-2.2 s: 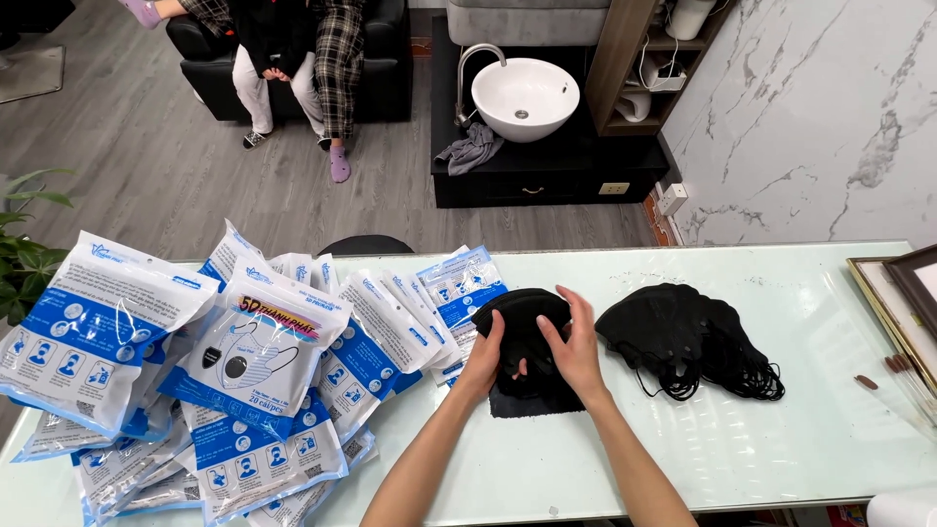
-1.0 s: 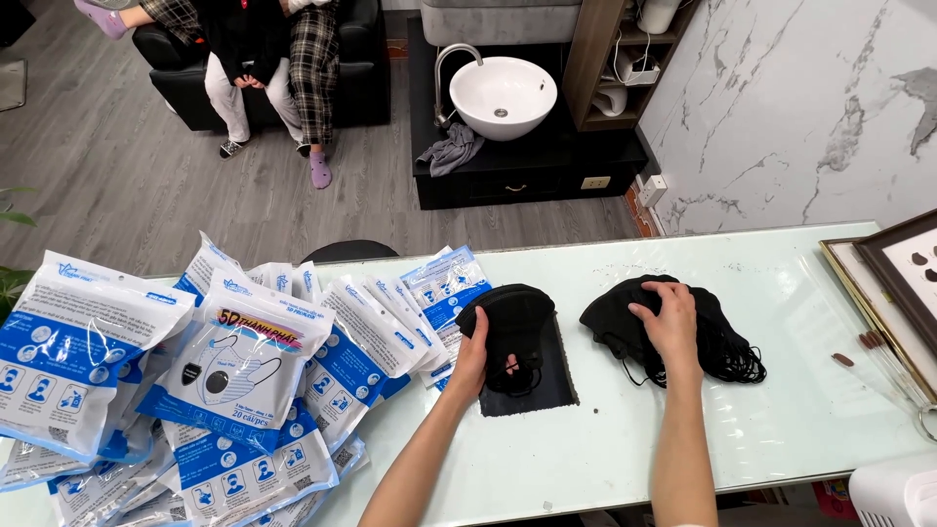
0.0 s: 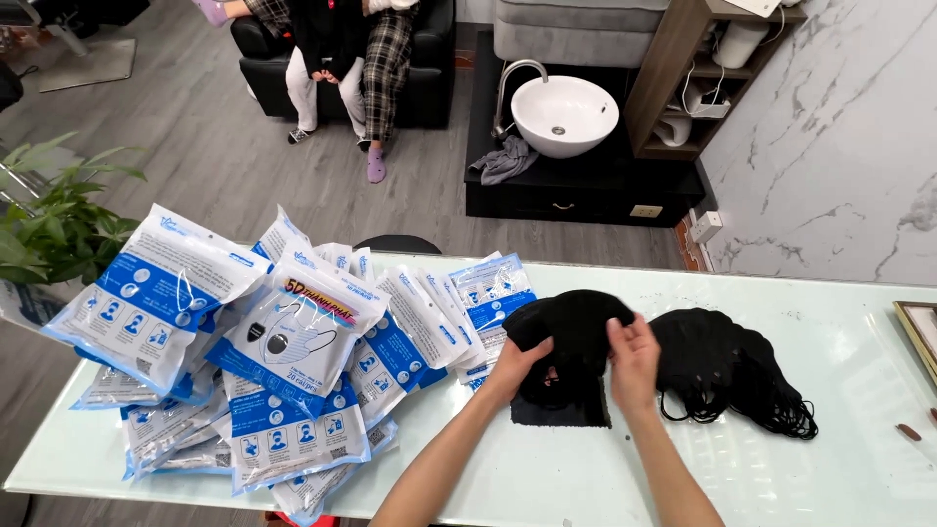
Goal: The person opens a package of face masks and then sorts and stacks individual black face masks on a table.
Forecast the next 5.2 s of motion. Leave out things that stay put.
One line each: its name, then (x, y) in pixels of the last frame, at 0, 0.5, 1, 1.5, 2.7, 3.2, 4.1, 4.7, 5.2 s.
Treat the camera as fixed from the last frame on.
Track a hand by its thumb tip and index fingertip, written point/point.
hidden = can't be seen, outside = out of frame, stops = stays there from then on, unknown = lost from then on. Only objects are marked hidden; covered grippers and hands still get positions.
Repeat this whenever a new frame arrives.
stack of black face masks: (537, 331) (553, 339) (547, 333) (550, 332) (549, 331) (543, 328) (555, 341) (558, 349) (559, 348)
black face mask: (580, 324) (563, 335) hidden hidden hidden hidden hidden hidden hidden
black face mask: hidden hidden (663, 347) (661, 346) (653, 348) (613, 331) (560, 346) hidden hidden
left hand: (555, 337)/(537, 313) (518, 307)/(538, 314) (543, 323)/(534, 307) (544, 322)/(550, 338) (543, 323)/(550, 340) (539, 319)/(548, 334) (562, 348)/(558, 327) (564, 353)/(563, 356) (563, 351)/(563, 353)
right hand: (615, 326)/(617, 315) (600, 330)/(595, 335) (561, 359)/(567, 362) (696, 324)/(701, 309) (682, 323)/(696, 329) (652, 333)/(654, 319) (592, 330)/(612, 308) (652, 316)/(645, 310) (681, 337)/(693, 318)

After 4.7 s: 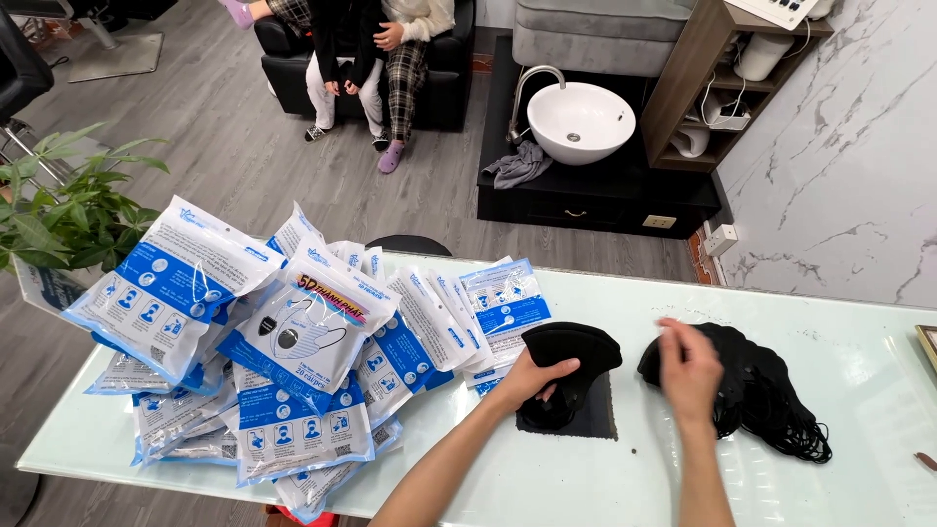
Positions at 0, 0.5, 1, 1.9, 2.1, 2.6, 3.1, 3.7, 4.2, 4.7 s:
stack of black face masks: (571, 357) (572, 357) (571, 355) (569, 351) (566, 346) (555, 332) (558, 326) (568, 346) (571, 364) (570, 366)
black face mask: hidden (678, 361) (678, 362) (680, 350) (660, 353) (648, 343) (569, 369) (573, 356) hidden hidden
left hand: (577, 362)/(576, 365) (576, 360)/(576, 362) (575, 361)/(576, 358) (575, 355)/(572, 355) (573, 350)/(566, 367) (555, 330)/(561, 343) (552, 331)/(548, 319) (525, 325)/(571, 331) (587, 379)/(587, 366) (583, 375)/(586, 370)
right hand: (668, 329)/(661, 322) (696, 351)/(708, 333) (698, 348)/(711, 343) (723, 333)/(730, 336) (710, 332)/(708, 324) (704, 339)/(698, 329) (602, 365)/(596, 337) (612, 347)/(617, 332) (615, 345)/(597, 336) (607, 349)/(596, 330)

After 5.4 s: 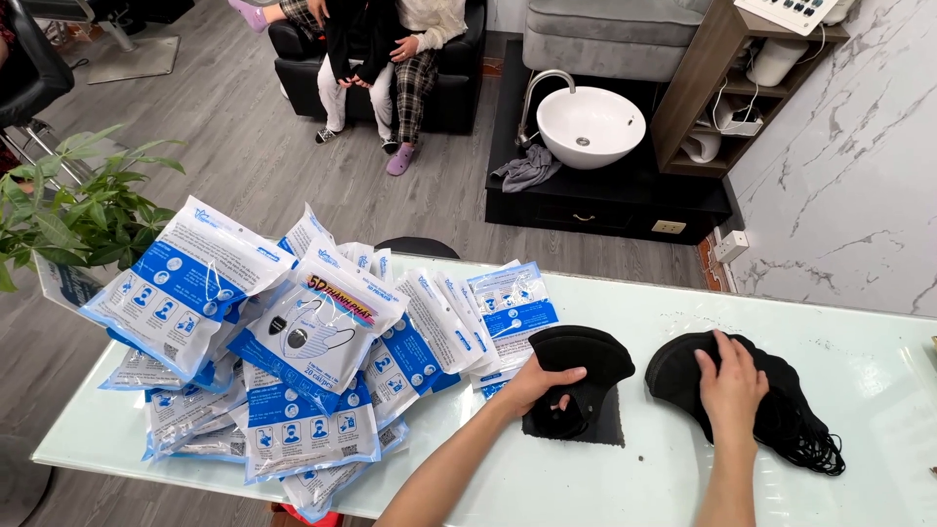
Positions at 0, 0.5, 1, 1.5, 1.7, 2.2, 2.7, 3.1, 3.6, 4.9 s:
stack of black face masks: (581, 362) (580, 358) (578, 357) (574, 357) (574, 357) (568, 339) (579, 353) (576, 360) (574, 352) (568, 346)
black face mask: (684, 367) (682, 369) (682, 372) (685, 375) (683, 374) (675, 367) (592, 355) hidden hidden hidden
left hand: (586, 372)/(586, 358) (584, 369)/(581, 353) (580, 370)/(573, 342) (579, 370)/(567, 338) (580, 368)/(567, 335) (564, 340)/(571, 334) (589, 363)/(572, 336) (586, 366)/(578, 342) (580, 360)/(583, 352) (572, 356)/(570, 342)
right hand: (703, 353)/(717, 333) (699, 350)/(703, 345) (697, 349)/(705, 349) (697, 350)/(707, 351) (697, 350)/(706, 356) (710, 338)/(716, 320) (637, 343)/(636, 338) (618, 343)/(616, 318) (693, 345)/(693, 332) (712, 343)/(720, 351)

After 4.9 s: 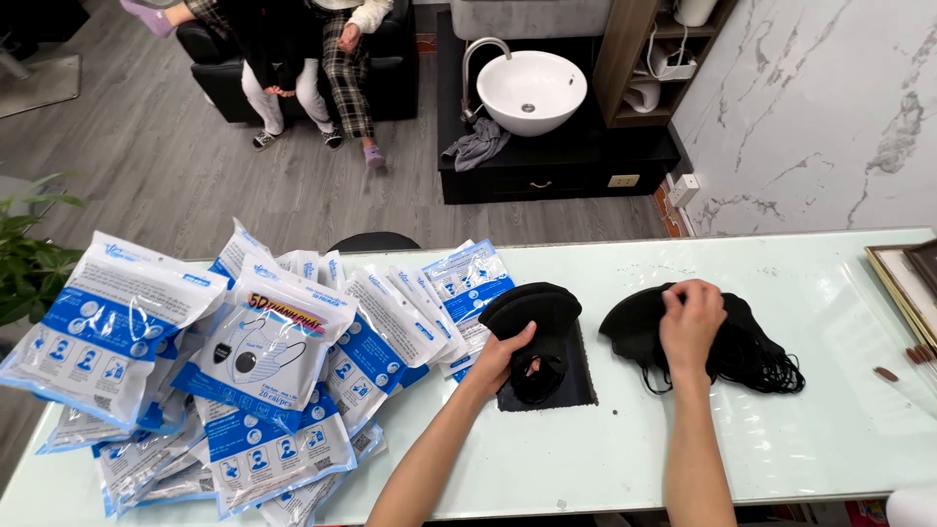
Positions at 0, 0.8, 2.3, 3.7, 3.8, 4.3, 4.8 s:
stack of black face masks: (531, 318) (521, 309) (543, 329) (526, 309) (525, 309) (534, 310) (545, 338)
black face mask: (637, 322) (545, 325) hidden hidden hidden hidden hidden
black face mask: hidden (614, 316) (614, 316) (629, 281) (613, 307) (547, 333) hidden
left hand: (536, 327)/(534, 313) (514, 302)/(517, 296) (549, 342)/(542, 319) (538, 321)/(533, 307) (537, 320)/(534, 305) (485, 302)/(541, 305) (558, 367)/(562, 347)
right hand: (667, 290)/(675, 296) (578, 315)/(577, 292) (633, 291)/(627, 281) (642, 292)/(665, 297) (649, 291)/(668, 296) (580, 314)/(592, 311) (579, 300)/(571, 294)

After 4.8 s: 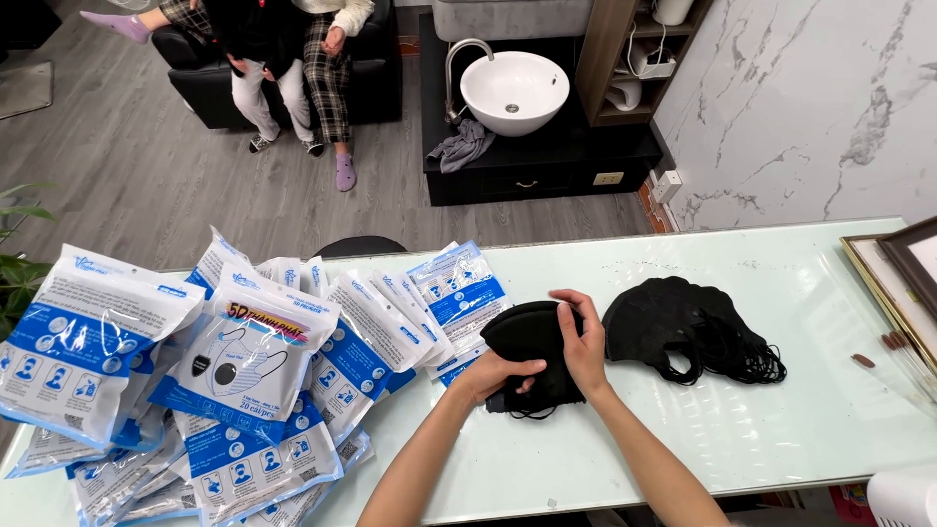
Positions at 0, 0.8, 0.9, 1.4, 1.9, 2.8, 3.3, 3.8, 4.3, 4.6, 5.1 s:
stack of black face masks: (530, 340) (526, 323) (524, 323) (510, 312) (526, 320) (511, 314) (510, 314) (501, 311) (518, 318) stops
black face mask: (632, 325) (630, 328) (630, 328) (579, 309) (533, 323) hidden hidden hidden hidden hidden hidden
black face mask: hidden hidden hidden hidden (638, 323) (628, 324) (625, 328) (555, 301) (523, 322) hidden hidden
left hand: (544, 368)/(548, 348) (530, 342)/(523, 323) (529, 341)/(523, 322) (500, 319)/(521, 313) (533, 337)/(526, 314) (517, 327)/(519, 314) (517, 326)/(520, 314) (511, 323)/(514, 315) (530, 322)/(517, 309) (520, 325)/(517, 315) (534, 347)/(529, 320)
right hand: (562, 300)/(554, 295) (635, 315)/(648, 295) (632, 312)/(643, 300) (617, 297)/(622, 294) (551, 314)/(576, 292) (618, 314)/(653, 291) (622, 308)/(634, 301) (586, 306)/(597, 288) (540, 327)/(559, 293) (534, 331)/(551, 287) (627, 318)/(653, 300)

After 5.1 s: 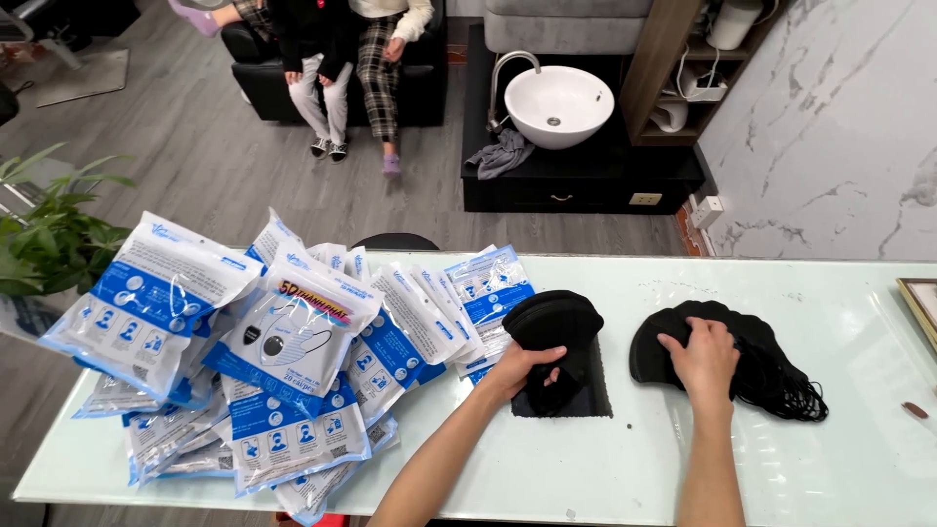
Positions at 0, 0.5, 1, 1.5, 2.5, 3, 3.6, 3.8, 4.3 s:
stack of black face masks: (555, 328) (554, 326) (534, 317) (550, 322) (547, 318) (536, 309) (542, 310) (547, 319) (546, 319)
black face mask: (657, 347) (651, 345) (593, 304) (555, 328) hidden hidden hidden hidden hidden
black face mask: hidden hidden hidden hidden (652, 349) (651, 344) (567, 323) (559, 329) hidden
left hand: (565, 354)/(560, 328) (563, 351)/(559, 324) (550, 329)/(557, 309) (555, 334)/(561, 325) (561, 333)/(547, 313) (547, 322)/(541, 306) (561, 331)/(542, 308) (563, 328)/(541, 306) (557, 330)/(552, 315)
right hand: (661, 336)/(690, 321) (662, 328)/(674, 326) (614, 320)/(633, 301) (587, 325)/(604, 291) (656, 341)/(676, 326) (666, 323)/(680, 322) (596, 331)/(606, 302) (583, 331)/(605, 297) (589, 323)/(591, 302)

